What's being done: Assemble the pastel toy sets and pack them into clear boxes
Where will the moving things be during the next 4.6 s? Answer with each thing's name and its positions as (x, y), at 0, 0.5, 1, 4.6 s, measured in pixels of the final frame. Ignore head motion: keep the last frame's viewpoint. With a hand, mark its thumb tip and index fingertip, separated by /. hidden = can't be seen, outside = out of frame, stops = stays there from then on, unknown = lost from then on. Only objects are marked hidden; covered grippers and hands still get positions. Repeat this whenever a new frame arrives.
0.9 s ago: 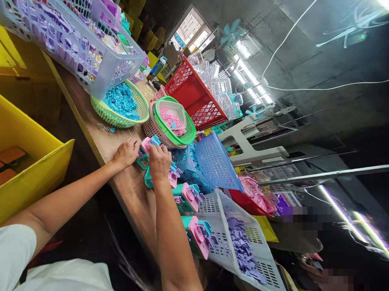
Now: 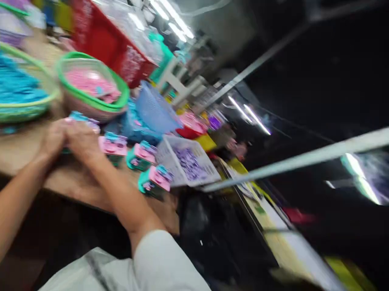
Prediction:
right hand: (74, 133)/(71, 134) (80, 142)/(74, 145) (195, 147)/(188, 145) (42, 111)/(37, 110)

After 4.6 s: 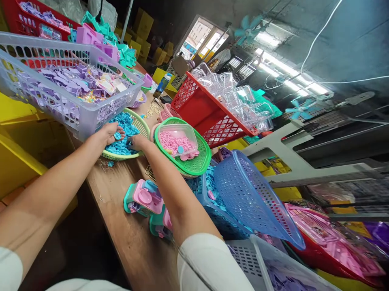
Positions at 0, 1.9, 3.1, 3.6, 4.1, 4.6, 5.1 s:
left hand: (120, 126)/(123, 126) (120, 125)/(122, 128) (121, 131)/(122, 132) (119, 130)/(121, 132) (118, 131)/(119, 133) (116, 130)/(117, 131) (124, 143)/(123, 138)
right hand: (131, 147)/(128, 145) (114, 145)/(123, 144) (128, 131)/(127, 131) (122, 131)/(126, 134) (119, 146)/(125, 148) (120, 148)/(117, 143) (127, 131)/(128, 138)

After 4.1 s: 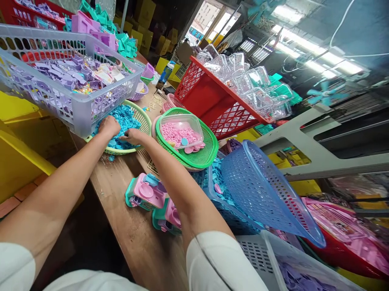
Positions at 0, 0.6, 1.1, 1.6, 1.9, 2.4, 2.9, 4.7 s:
handful of small blue toy parts: hidden hidden hidden hidden hidden (116, 125) (117, 124) (129, 124)
left hand: (117, 125)/(118, 126) (115, 124)/(116, 125) (124, 137)/(122, 132) (121, 133)/(122, 130) (120, 123)/(124, 121) (120, 124)/(121, 120) (121, 119)/(122, 117) (131, 117)/(134, 123)
right hand: (118, 140)/(125, 142) (119, 142)/(116, 138) (125, 125)/(127, 132) (124, 135)/(124, 135) (126, 124)/(129, 130) (121, 120)/(122, 127) (127, 135)/(126, 134) (140, 200)/(124, 194)

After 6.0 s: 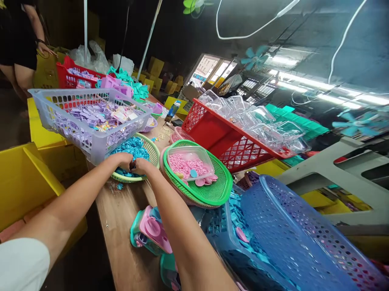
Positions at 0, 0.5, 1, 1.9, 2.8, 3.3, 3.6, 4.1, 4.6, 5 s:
left hand: (126, 172)/(127, 169) (127, 174)/(126, 170) (131, 171)/(129, 168) outside outside outside outside outside outside outside
right hand: (131, 172)/(130, 170) (132, 173)/(129, 173) (132, 167)/(133, 166) outside outside outside outside outside outside outside

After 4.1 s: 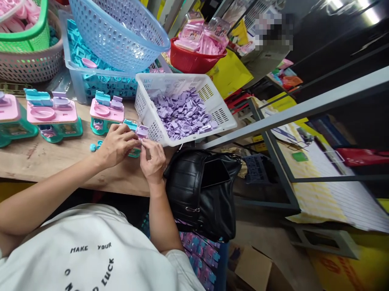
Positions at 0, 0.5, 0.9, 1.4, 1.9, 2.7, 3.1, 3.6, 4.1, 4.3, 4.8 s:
pink and teal toy kitchen: (134, 140) (135, 139) (135, 138) (134, 137) (132, 139) (133, 140) (133, 143) (124, 143) stops
left hand: (135, 144)/(141, 145) (137, 145)/(141, 144) (136, 145)/(142, 144) (134, 146)/(141, 145) (137, 161)/(149, 157) (135, 146)/(143, 140) (126, 146)/(133, 134) (96, 153)/(98, 149) (99, 120)/(102, 120) (103, 111)/(106, 110) (97, 131)/(101, 132)
right hand: (144, 146)/(139, 142) (143, 139)/(138, 138) (143, 140)/(138, 138) (144, 142)/(139, 140) (158, 166)/(153, 164) (142, 146)/(136, 141) (151, 164)/(148, 158) (101, 156)/(96, 150) (104, 118)/(100, 118) (111, 107)/(107, 109) (118, 111)/(113, 117)

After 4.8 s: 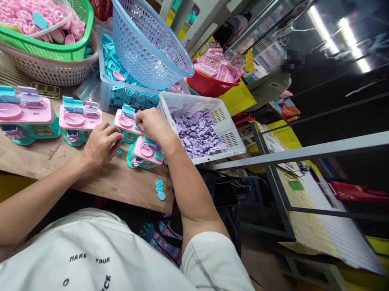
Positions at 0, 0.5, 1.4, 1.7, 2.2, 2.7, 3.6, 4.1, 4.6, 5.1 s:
round blue toy lid: hidden hidden (146, 152) (143, 118) (141, 122) (140, 124) (137, 128) stops
left hand: (121, 140)/(124, 140) (134, 138)/(139, 132) (141, 154)/(147, 151) (151, 112)/(144, 117) (132, 122)/(136, 121) (135, 129)/(135, 132) (107, 147)/(114, 142) (85, 132)/(95, 124) (84, 133)/(94, 126) (83, 133)/(94, 127)
right hand: (142, 122)/(136, 127) (136, 122)/(134, 124) (142, 156)/(142, 149) (140, 121)/(139, 118) (143, 124)/(140, 123) (147, 129)/(142, 135) (114, 147)/(110, 145) (95, 128)/(90, 121) (96, 131)/(88, 123) (98, 136)/(88, 124)

